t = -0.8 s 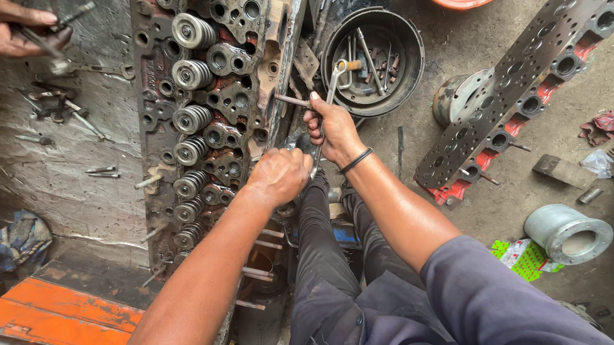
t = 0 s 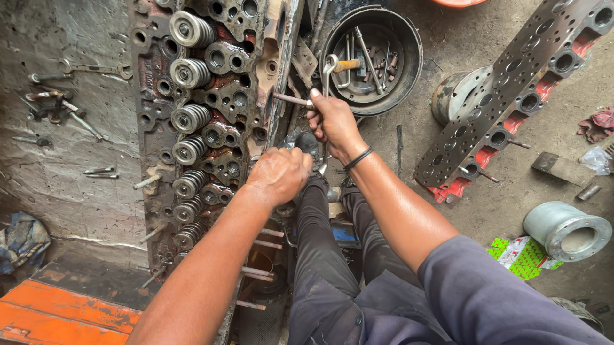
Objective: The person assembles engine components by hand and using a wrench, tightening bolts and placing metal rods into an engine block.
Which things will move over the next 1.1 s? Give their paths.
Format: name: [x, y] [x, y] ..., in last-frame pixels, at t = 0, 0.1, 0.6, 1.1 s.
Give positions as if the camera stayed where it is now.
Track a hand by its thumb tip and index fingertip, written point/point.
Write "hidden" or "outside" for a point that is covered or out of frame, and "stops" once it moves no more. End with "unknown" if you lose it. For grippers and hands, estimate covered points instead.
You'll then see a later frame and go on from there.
long steel combination wrench: [325, 113] [326, 106] [354, 129] [405, 164]
rusty threaded metal stud: [294, 100] [293, 98] [331, 106] [385, 157]
right hand: [315, 94]/[313, 108] [312, 99]/[312, 105] [348, 116]/[344, 116] [394, 165]/[396, 166]

